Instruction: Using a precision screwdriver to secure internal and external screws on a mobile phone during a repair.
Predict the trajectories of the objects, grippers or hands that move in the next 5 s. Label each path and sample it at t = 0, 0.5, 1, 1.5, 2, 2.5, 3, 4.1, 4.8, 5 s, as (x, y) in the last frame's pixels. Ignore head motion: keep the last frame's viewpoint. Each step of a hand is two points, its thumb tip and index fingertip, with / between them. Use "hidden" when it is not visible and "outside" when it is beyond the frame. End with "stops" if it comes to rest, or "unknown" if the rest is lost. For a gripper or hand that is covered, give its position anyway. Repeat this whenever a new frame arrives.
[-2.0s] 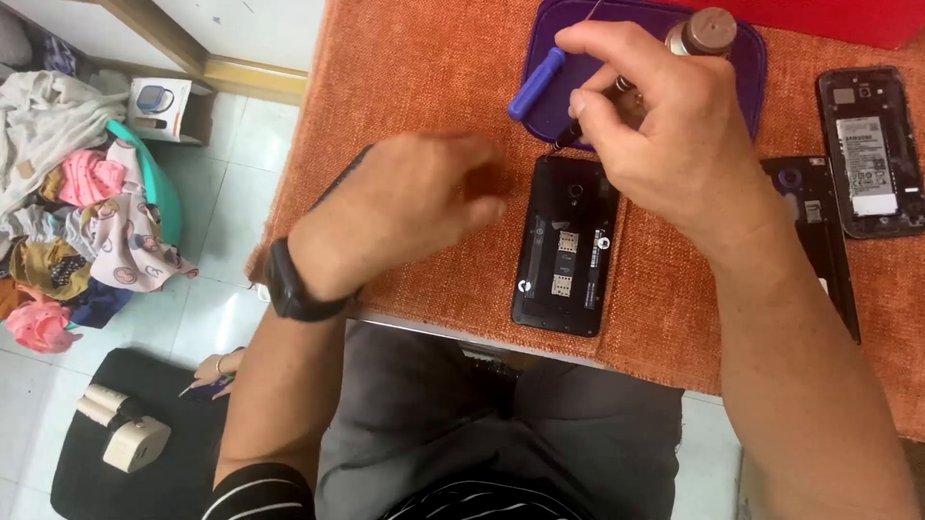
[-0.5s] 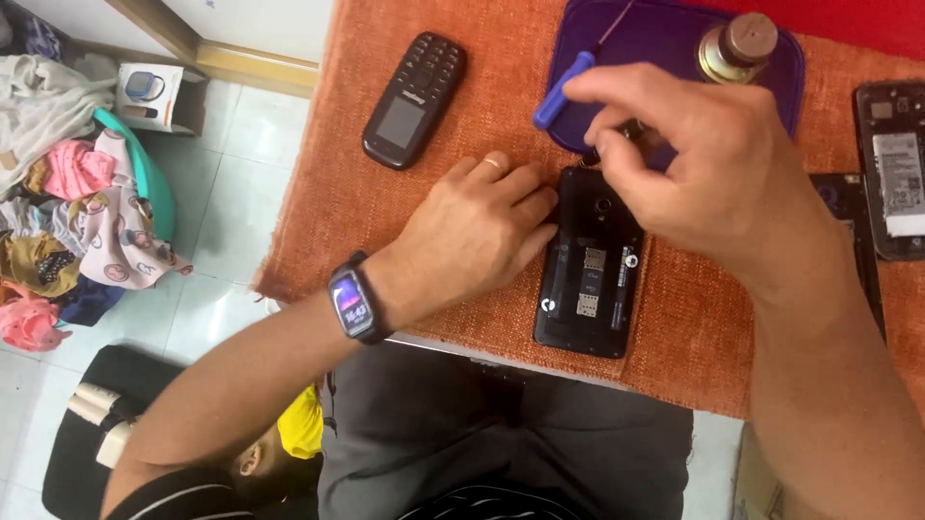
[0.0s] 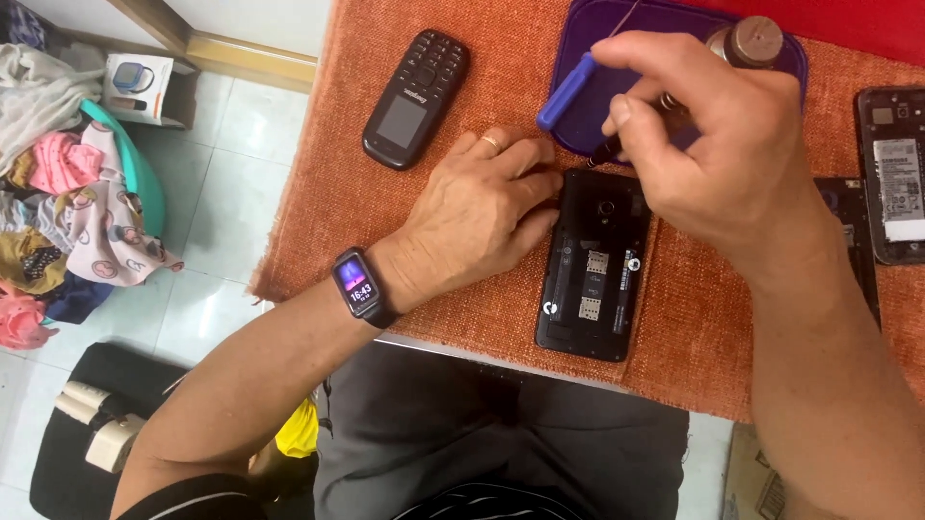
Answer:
black precision screwdriver: (636, 126) (642, 126) (686, 106) (805, 79) (737, 143) (739, 145) (740, 147) (734, 146) (738, 158) (732, 154)
left hand: (557, 208)/(551, 187) (554, 208)/(552, 183) (609, 153)/(582, 170) (592, 85)/(601, 78) (579, 204)/(572, 159) (577, 209)/(571, 163) (575, 209)/(574, 161) (587, 216)/(575, 157) stops
right hand: (627, 92)/(602, 52) (641, 92)/(610, 50) (703, 66)/(687, 11) (843, 15)/(818, 66) (756, 102)/(732, 61) (758, 100)/(729, 72) (761, 100)/(731, 74) (730, 114)/(704, 74) (721, 116)/(701, 86) (709, 148)/(681, 80)

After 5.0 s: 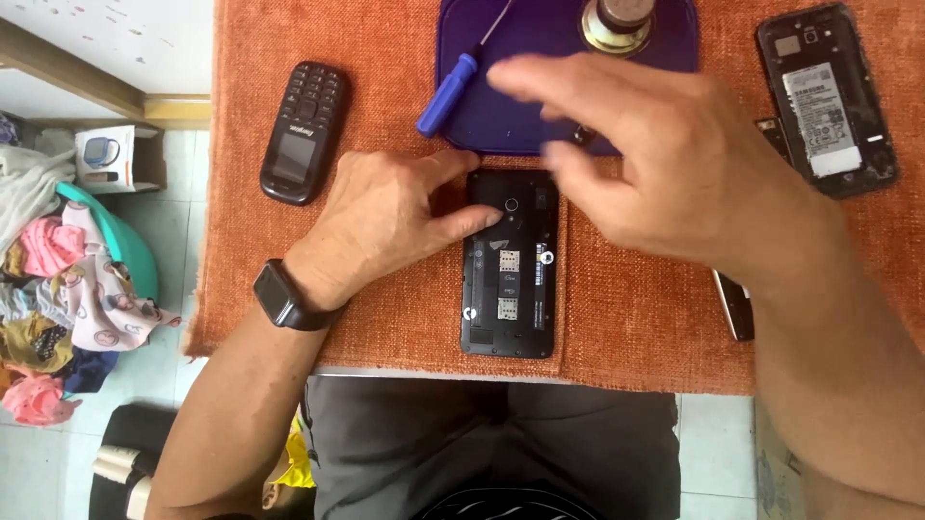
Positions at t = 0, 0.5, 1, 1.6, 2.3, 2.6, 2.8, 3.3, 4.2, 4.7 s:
black precision screwdriver: (581, 139) (584, 145) (594, 128) (596, 129) (599, 123) (602, 123) (605, 125) (610, 113) (702, 224) (652, 361)
left hand: (491, 213)/(474, 159) (491, 212)/(472, 158) (491, 211)/(470, 160) (490, 210)/(469, 157) (479, 202)/(469, 164) (502, 198)/(490, 159) (526, 198)/(518, 149) (542, 196)/(536, 151) (398, 210)/(400, 190) (493, 366)/(467, 273)
right hand: (564, 135)/(502, 78) (592, 144)/(506, 98) (581, 115)/(532, 67) (584, 115)/(536, 72) (576, 131)/(545, 60) (595, 128)/(538, 62) (599, 128)/(540, 66) (609, 110)/(552, 41) (717, 176)/(741, 105) (677, 334)/(682, 302)

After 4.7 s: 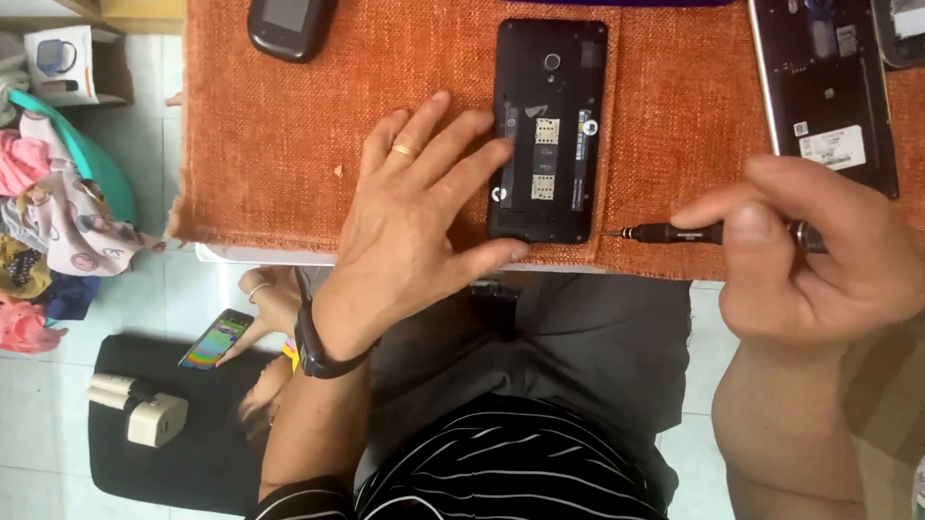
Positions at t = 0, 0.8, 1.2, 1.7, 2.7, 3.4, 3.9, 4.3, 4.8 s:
black precision screwdriver: (715, 234) (673, 251) (629, 265) (618, 248) (630, 280) (626, 269) (635, 282) (639, 282) (627, 280)
left hand: (530, 248)/(502, 144) (528, 249)/(504, 154) (517, 250)/(510, 169) (511, 236)/(498, 149) (511, 246)/(499, 165) (511, 243)/(496, 162) (509, 244)/(493, 164) (510, 247)/(494, 172) (509, 257)/(493, 190)
right hand: (750, 199)/(761, 161) (661, 180)/(671, 199) (655, 269)/(594, 200) (615, 228)/(577, 162) (627, 260)/(572, 202) (619, 246)/(592, 193) (628, 262)/(590, 236) (615, 252)/(621, 171) (617, 277)/(567, 190)

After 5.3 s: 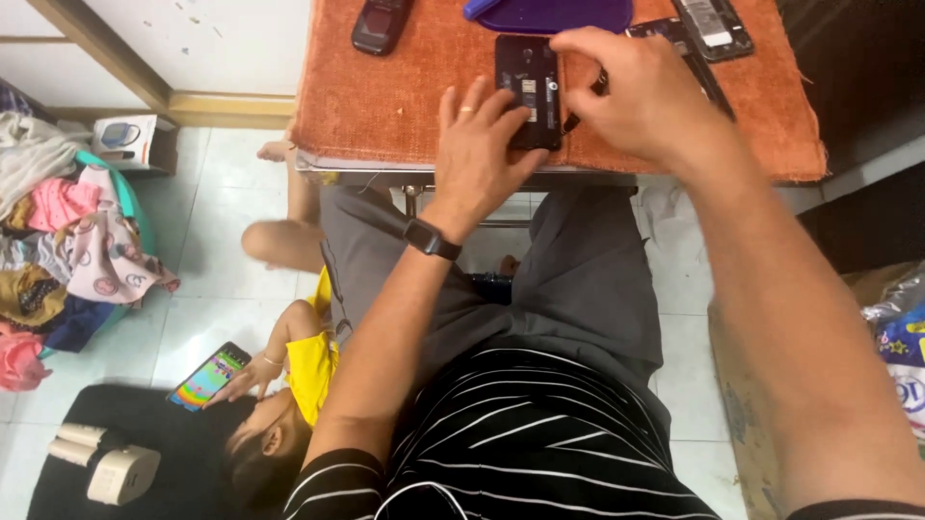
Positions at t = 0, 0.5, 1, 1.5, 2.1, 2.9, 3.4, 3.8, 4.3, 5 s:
black precision screwdriver: (587, 101) (582, 102) (586, 103) (594, 98) (590, 99) (593, 94) (601, 89) (602, 97) stops
left hand: (542, 153)/(528, 112) (544, 157)/(536, 121) (544, 154)/(537, 118) (547, 155)/(537, 121) (548, 157)/(542, 123) stops
right hand: (585, 89)/(554, 44) (560, 80)/(558, 47) (585, 101)/(538, 47) (588, 77)/(565, 43) (567, 82)/(564, 42) (585, 87)/(567, 31) (604, 82)/(578, 23) (604, 90)/(578, 36) (608, 89)/(580, 39) (611, 88)/(586, 37)

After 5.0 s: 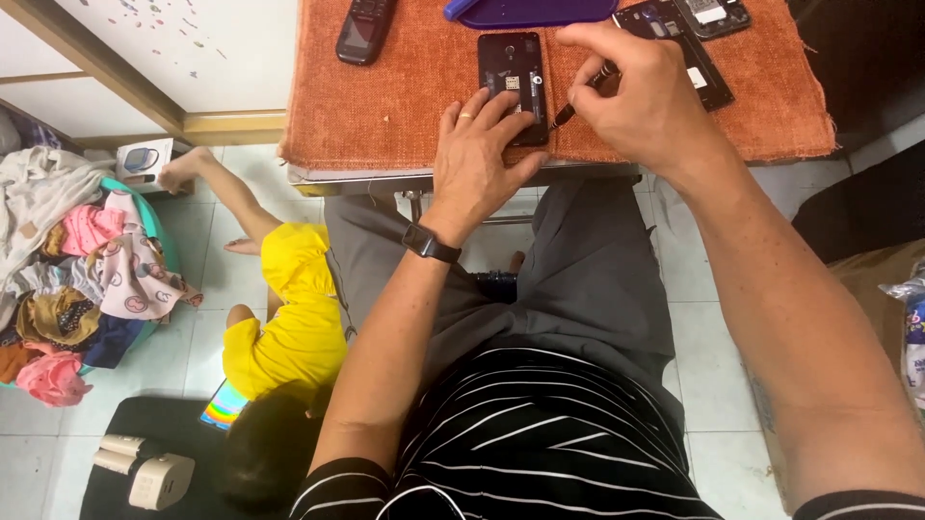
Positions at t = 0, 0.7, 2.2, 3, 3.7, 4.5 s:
right hand: (588, 82)/(558, 33) (587, 86)/(556, 40) (560, 92)/(540, 44) (568, 74)/(557, 38) (573, 78)/(544, 33) (569, 75)/(535, 55)

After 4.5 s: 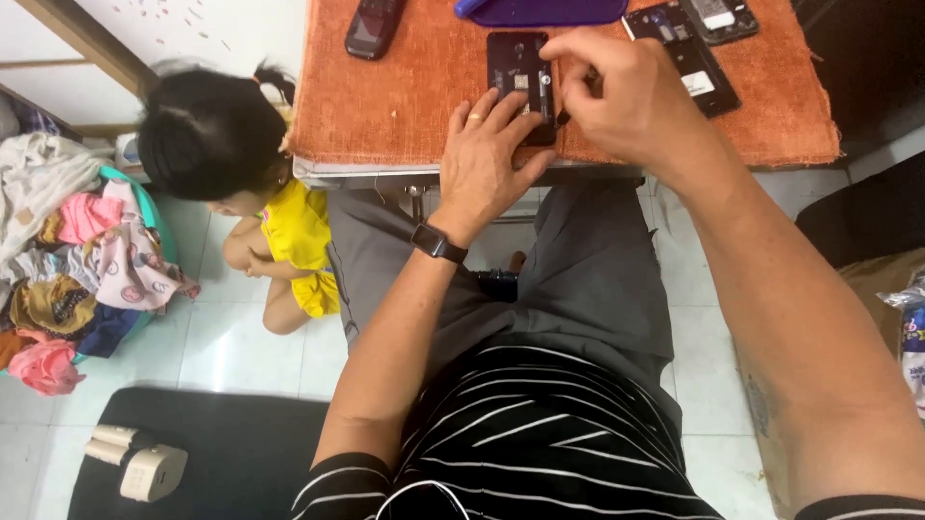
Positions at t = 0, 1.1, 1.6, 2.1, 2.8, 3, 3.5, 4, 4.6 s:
black precision screwdriver: (581, 95) (571, 93) (570, 95) (578, 90) (568, 68) (583, 70) hidden hidden hidden
left hand: (551, 153)/(539, 117) (530, 173)/(522, 144) (519, 175)/(520, 152) (646, 303)/(677, 282) (528, 131)/(519, 99) (529, 135)/(517, 85) (540, 127)/(523, 86) (536, 139)/(525, 95) (538, 122)/(524, 97)
right hand: (580, 73)/(546, 52) (570, 80)/(532, 61) (570, 71)/(537, 66) (562, 81)/(543, 59) (569, 78)/(547, 52) (571, 87)/(557, 60) (581, 89)/(550, 66) (558, 77)/(547, 68) (575, 84)/(542, 59)

